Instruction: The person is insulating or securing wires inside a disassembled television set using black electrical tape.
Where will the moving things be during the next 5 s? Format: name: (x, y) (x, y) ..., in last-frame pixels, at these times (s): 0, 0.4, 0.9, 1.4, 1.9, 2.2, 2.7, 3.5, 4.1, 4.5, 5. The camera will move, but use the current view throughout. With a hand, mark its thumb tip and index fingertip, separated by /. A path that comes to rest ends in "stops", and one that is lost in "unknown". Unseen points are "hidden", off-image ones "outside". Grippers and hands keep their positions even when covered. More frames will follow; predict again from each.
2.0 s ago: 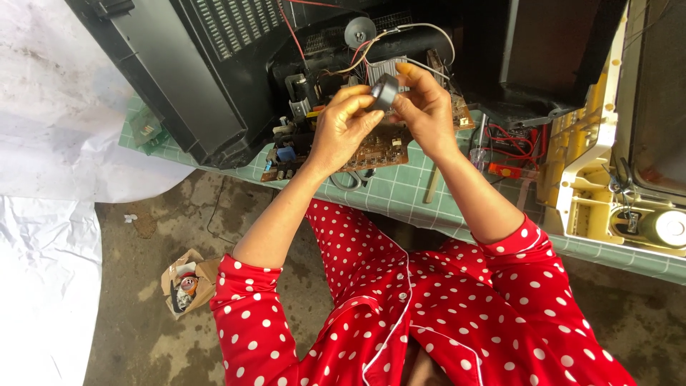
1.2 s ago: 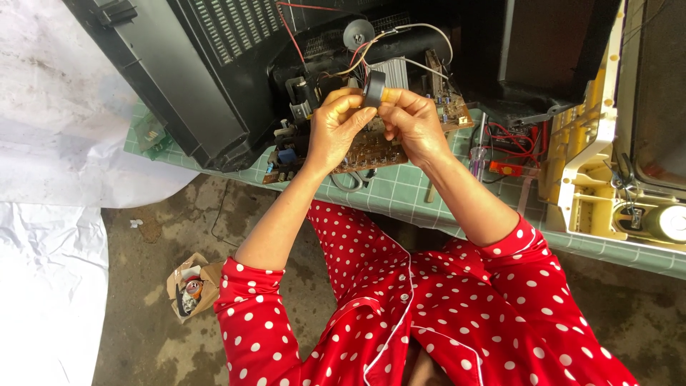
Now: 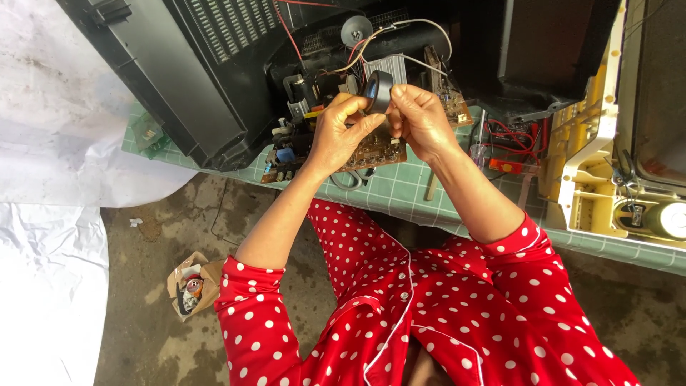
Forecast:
roll of black electrical tape: (378, 91) (381, 92) (381, 87) (385, 88) (384, 91) (381, 90) (377, 91) (376, 91) (381, 92) (364, 90) (373, 115)
left hand: (383, 118)/(380, 108) (380, 115)/(378, 102) (367, 103)/(374, 90) (376, 114)/(378, 88) (380, 115)/(382, 98) (378, 114)/(380, 99) (378, 118)/(376, 107) (379, 117)/(376, 108) (379, 116)/(378, 105) (361, 99)/(368, 103) (353, 117)/(359, 125)
right hand: (398, 87)/(390, 100) (403, 85)/(393, 101) (378, 103)/(380, 103) (404, 88)/(394, 93) (403, 89)/(393, 98) (394, 98)/(388, 98) (394, 101)/(386, 96) (390, 109)/(383, 96) (405, 82)/(394, 87) (384, 94)/(376, 90) (383, 136)/(383, 111)

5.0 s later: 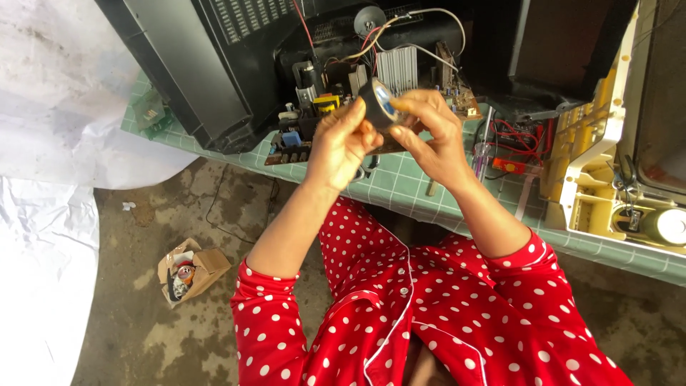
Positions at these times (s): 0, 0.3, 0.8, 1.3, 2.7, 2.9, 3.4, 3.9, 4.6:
roll of black electrical tape: (381, 104) (406, 168) (426, 210) (432, 204) (446, 183) (443, 192) stops
left hand: (360, 104)/(366, 113) (383, 162)/(391, 175) (423, 209)/(423, 185) (425, 200)/(432, 198) (424, 184)/(429, 188) (426, 185)/(429, 192) (443, 205)/(439, 188) (442, 206)/(440, 188) (441, 213)/(440, 198)
right hand: (389, 125)/(391, 100) (412, 192)/(414, 184) (440, 222)/(433, 223) (437, 218)/(434, 218) (445, 210)/(469, 188) (440, 212)/(454, 190) (451, 210)/(443, 201) (450, 213)/(446, 206) (455, 213)/(455, 201)

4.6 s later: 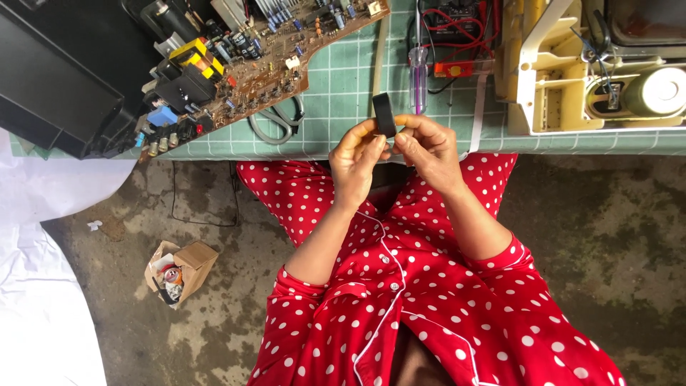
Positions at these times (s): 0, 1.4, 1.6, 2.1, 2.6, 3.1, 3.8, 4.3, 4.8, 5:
right hand: (398, 135)/(395, 121) (389, 144)/(389, 135) (391, 141)/(390, 130) (390, 133)/(392, 121) (389, 129)/(391, 116) (384, 132)/(382, 120) (383, 132)/(386, 122) (383, 132)/(385, 125) stops

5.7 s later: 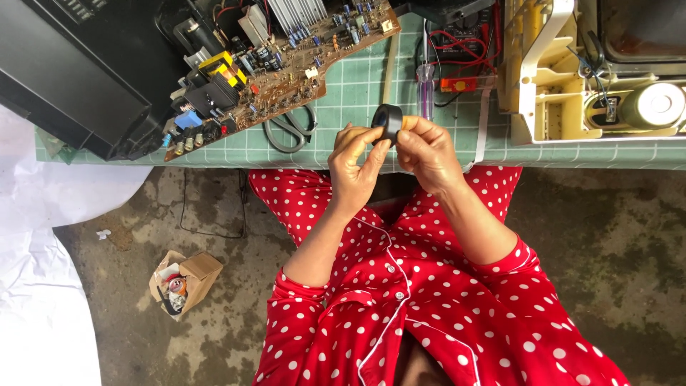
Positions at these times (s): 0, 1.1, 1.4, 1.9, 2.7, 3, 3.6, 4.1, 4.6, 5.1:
roll of black electrical tape: (387, 123) (388, 126) (392, 124) (389, 128) (388, 133) (395, 137) (418, 133) (423, 143) (400, 134) (395, 125)
left hand: (387, 141)/(387, 127) (398, 147)/(394, 143) (398, 146)/(395, 140) (401, 149)/(395, 146) (369, 128)/(389, 103) (382, 134)/(402, 112) (415, 142)/(426, 104) (420, 153)/(432, 115) (397, 135)/(406, 105) (393, 109)/(405, 89)
right hand: (402, 132)/(398, 130) (398, 138)/(398, 137) (395, 139)/(398, 138) (393, 143)/(394, 140) (395, 149)/(394, 146) (410, 140)/(405, 145) (439, 140)/(431, 138) (440, 147)/(430, 142) (419, 144)/(409, 136) (408, 141)/(403, 134)

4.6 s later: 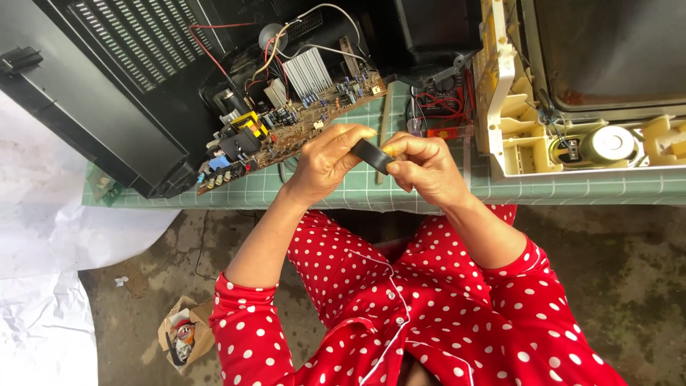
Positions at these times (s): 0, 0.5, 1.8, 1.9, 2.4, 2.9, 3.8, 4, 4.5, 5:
roll of black electrical tape: (372, 155) (369, 150) (368, 140) (368, 139) (370, 143) (370, 143) (370, 146) stops
left hand: (368, 154)/(374, 131) (367, 137)/(374, 120) (364, 125)/(373, 111) (366, 125)/(375, 112) (363, 125)/(374, 113) (361, 127)/(372, 114) (361, 129)/(372, 117) stops
right hand: (389, 164)/(383, 160) (381, 163)/(377, 158) (372, 161)/(371, 150) (372, 161)/(371, 149) (373, 159)/(374, 153) (373, 161)/(374, 152) (372, 162)/(373, 155) stops

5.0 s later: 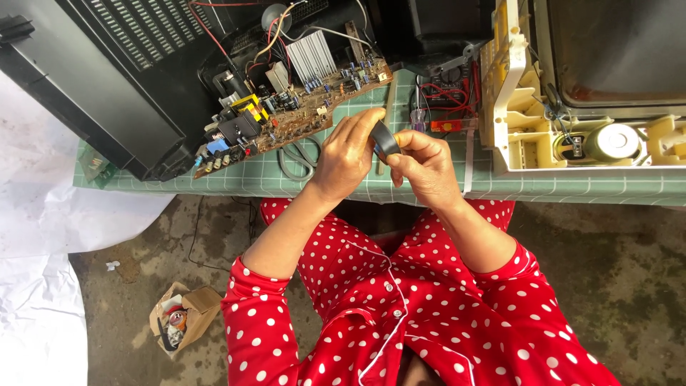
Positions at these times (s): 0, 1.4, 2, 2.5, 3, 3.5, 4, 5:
roll of black electrical tape: (384, 142) (375, 128) (368, 128) (366, 126) (365, 123) (369, 126) (359, 125) (358, 126)
left hand: (374, 125)/(385, 109) (390, 150)/(379, 133) (383, 139)/(376, 141) (382, 138)/(375, 136) (381, 138)/(374, 135) (378, 137)/(376, 138) (374, 140)/(368, 139) (372, 142)/(367, 140)
right hand: (386, 156)/(386, 151) (392, 145)/(380, 128) (385, 150)/(373, 136) (383, 149)/(371, 133) (383, 145)/(369, 130) (379, 147)/(368, 135) (376, 141)/(364, 131) (374, 145)/(362, 138)

